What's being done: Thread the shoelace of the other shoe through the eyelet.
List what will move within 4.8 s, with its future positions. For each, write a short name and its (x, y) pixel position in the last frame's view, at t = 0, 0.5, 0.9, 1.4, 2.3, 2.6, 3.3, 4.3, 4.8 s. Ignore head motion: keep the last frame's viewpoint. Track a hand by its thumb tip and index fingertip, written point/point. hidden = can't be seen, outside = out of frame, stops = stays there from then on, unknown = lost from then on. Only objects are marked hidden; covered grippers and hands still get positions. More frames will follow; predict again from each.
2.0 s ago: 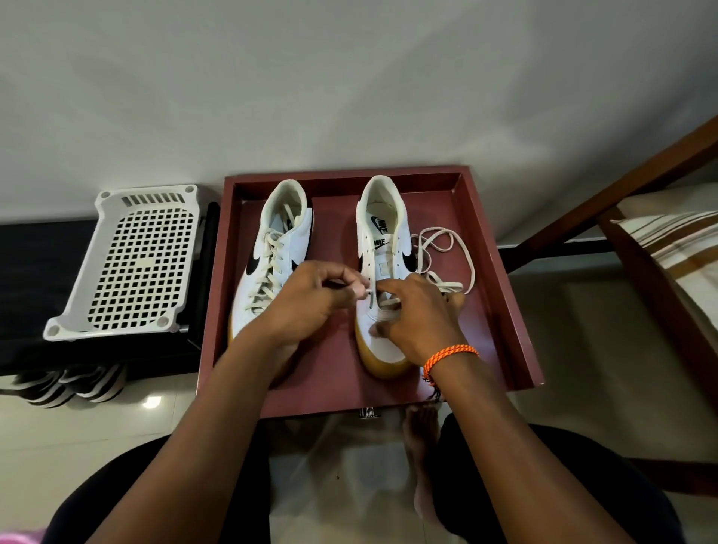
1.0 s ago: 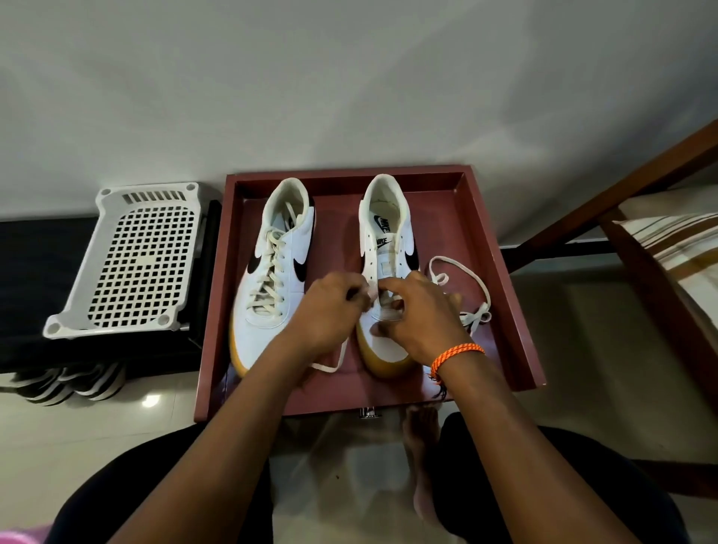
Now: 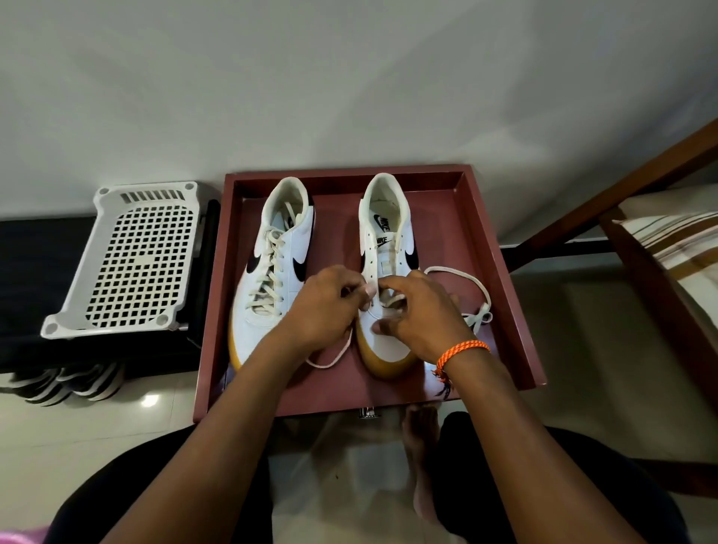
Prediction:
white shoelace: (387, 298) (343, 302) (406, 276) (408, 275) (388, 273) (382, 270) (346, 276) (316, 293) (346, 298)
left hand: (370, 285)/(365, 311) (333, 247)/(337, 267) (379, 286)/(401, 272) (384, 304)/(396, 279) (381, 266)/(388, 281) (360, 263)/(368, 279) (292, 250)/(296, 226) (384, 268)/(398, 234) (304, 240)/(314, 221)
right hand: (370, 323)/(373, 289) (378, 314)/(374, 280) (421, 260)/(390, 246) (434, 255)/(420, 270) (402, 269)/(394, 286) (408, 263)/(399, 287) (425, 267)/(422, 293) (406, 276)/(405, 302) (438, 278)/(448, 304)

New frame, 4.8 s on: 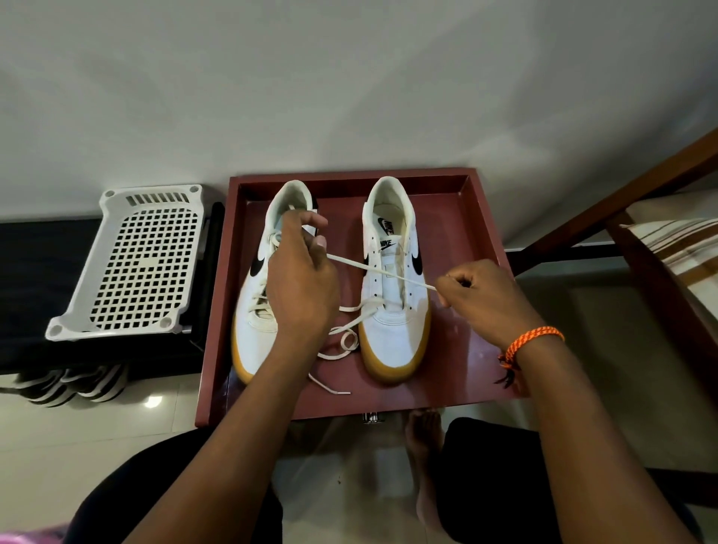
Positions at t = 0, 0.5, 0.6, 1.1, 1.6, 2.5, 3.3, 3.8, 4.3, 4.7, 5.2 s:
white shoelace: (350, 303) (363, 295) (311, 299) (305, 315) (314, 309) (312, 313) (322, 321) (319, 315) (317, 314) (320, 317) (322, 319)
left hand: (308, 244)/(318, 224) (324, 251)/(337, 230) (380, 252)/(400, 243) (404, 271)/(401, 274) (401, 281)/(409, 289) (397, 294)/(393, 298) (400, 296)/(404, 303) (396, 303)/(402, 312) (390, 302)/(400, 308) (391, 298)/(394, 295) (398, 297)/(402, 299)
right hand: (443, 282)/(453, 309) (442, 278)/(442, 303) (423, 276)/(422, 301) (423, 272)/(434, 301) (417, 273)/(425, 304) (409, 327)/(423, 316) (416, 328)/(430, 318) (425, 320)/(428, 318) (420, 318)/(425, 316) (421, 318)/(424, 315) (424, 320)/(429, 319)

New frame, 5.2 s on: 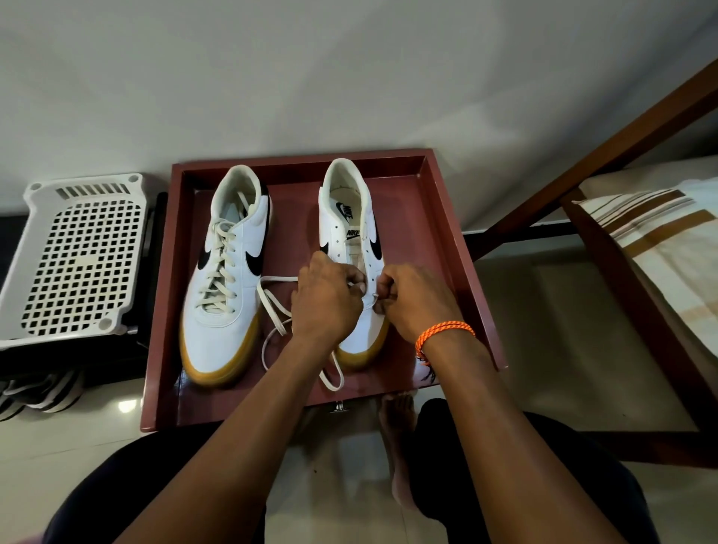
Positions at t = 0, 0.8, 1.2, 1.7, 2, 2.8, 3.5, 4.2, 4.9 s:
white shoelace: (275, 310) (348, 296) (345, 293) (360, 262) (351, 296) (356, 278) (350, 291) (379, 274) (308, 343)
left hand: (355, 283)/(359, 285) (365, 305)/(360, 283) (364, 304)/(360, 281) (365, 305)/(361, 284) (365, 304)/(361, 282) (365, 303)/(357, 278) (368, 302)/(356, 277) (364, 305)/(327, 271) (321, 301)/(330, 315)
right hand: (381, 304)/(384, 303) (372, 231)/(375, 252) (368, 263)/(375, 274) (376, 204)/(373, 226) (371, 274)/(383, 287) (358, 231)/(367, 265) (371, 291)/(375, 302) (417, 235)/(412, 257) (376, 283)/(380, 298)

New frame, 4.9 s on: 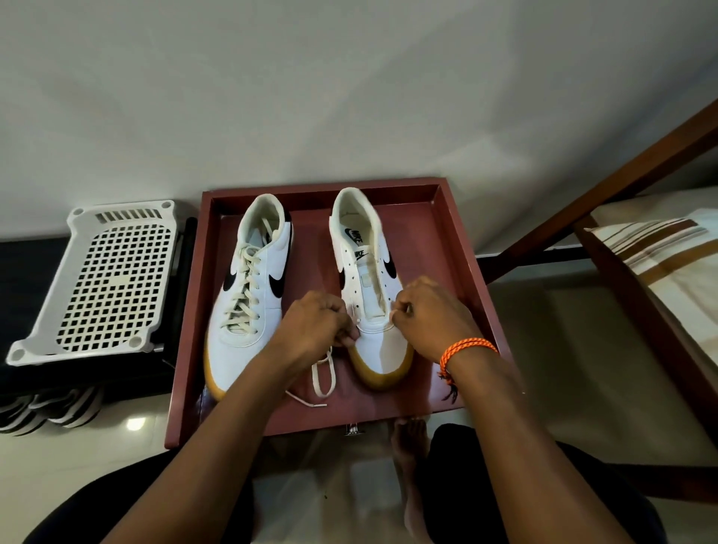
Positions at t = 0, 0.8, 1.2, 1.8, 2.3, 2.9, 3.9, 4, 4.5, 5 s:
white shoelace: (328, 365) (418, 320) hidden hidden hidden (373, 362) (322, 362) (311, 368) (393, 286) hidden
left hand: (341, 324)/(350, 337) (343, 228)/(368, 281) unknown
right hand: (394, 307)/(398, 322) (444, 257)/(436, 305) unknown

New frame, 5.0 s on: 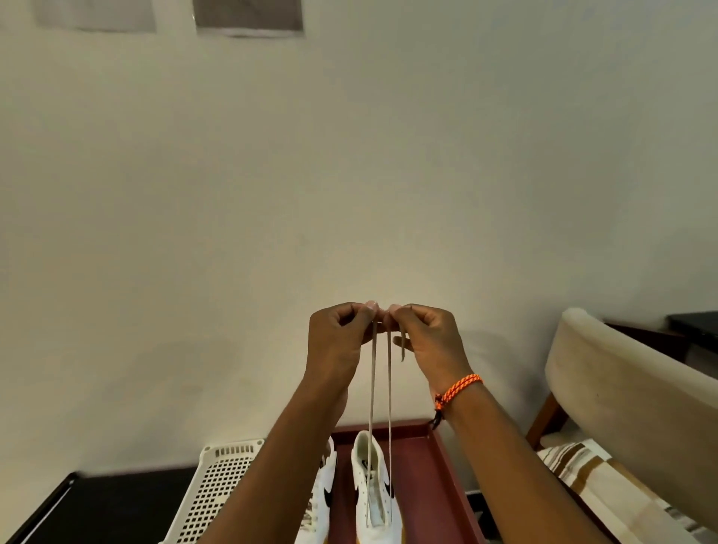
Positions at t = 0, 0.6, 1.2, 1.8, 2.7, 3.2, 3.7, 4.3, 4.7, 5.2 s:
white shoelace: (386, 398) (387, 355) (384, 340) (392, 367) (352, 542) outside outside outside (349, 537) outside
left hand: (371, 304)/(387, 317) (371, 240)/(384, 234) (368, 229)/(370, 222) (364, 250)/(366, 247) (342, 504)/(346, 493) (356, 511)/(358, 512) (363, 522)/(358, 516) (368, 510)/(357, 515) (355, 495)/(356, 502) (363, 503)/(351, 517)
right hand: (393, 307)/(384, 326) (395, 251)/(385, 244) (384, 234)/(385, 228) (395, 250)/(390, 251) (383, 502)/(382, 502) (375, 514)/(371, 514) (372, 513)/(367, 510) (371, 513)/(375, 514) stops

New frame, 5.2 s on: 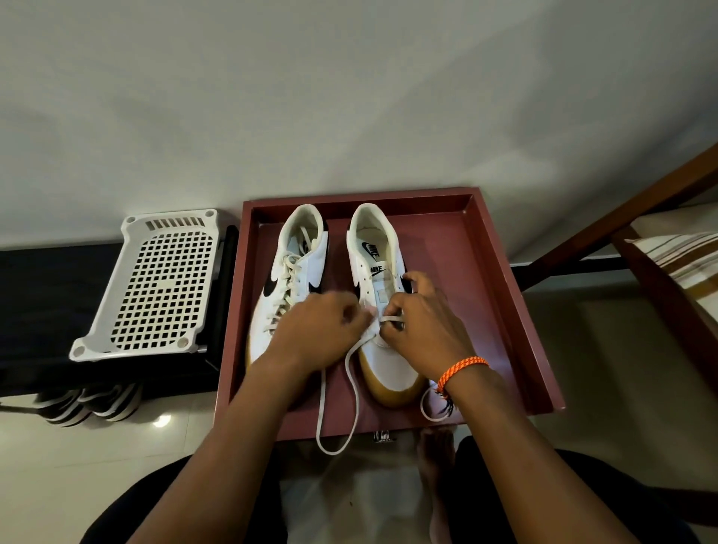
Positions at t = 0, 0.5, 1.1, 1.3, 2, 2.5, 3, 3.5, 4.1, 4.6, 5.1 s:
white shoelace: (350, 359) (349, 342) (348, 341) (348, 336) (344, 333) (349, 359) (347, 332) (349, 358) (340, 352) (365, 341) (366, 278)
left hand: (370, 310)/(351, 326) (348, 266)/(353, 280) (363, 287)/(359, 309) (349, 263)/(355, 282) (356, 272)/(358, 290) (372, 311)/(360, 328) (336, 246)/(339, 267) (368, 312)/(357, 330) (341, 285)/(347, 291) (361, 283)/(379, 287) (331, 243)/(354, 243)
right hand: (385, 321)/(389, 320) (386, 321)/(389, 321) (384, 322)/(388, 322) (385, 323)/(388, 322) (385, 323)/(388, 323) (383, 324)/(387, 324) (387, 323)/(390, 323) (384, 325)/(386, 323) (366, 339)/(357, 331) (380, 289)/(375, 282) (476, 236)/(467, 235)

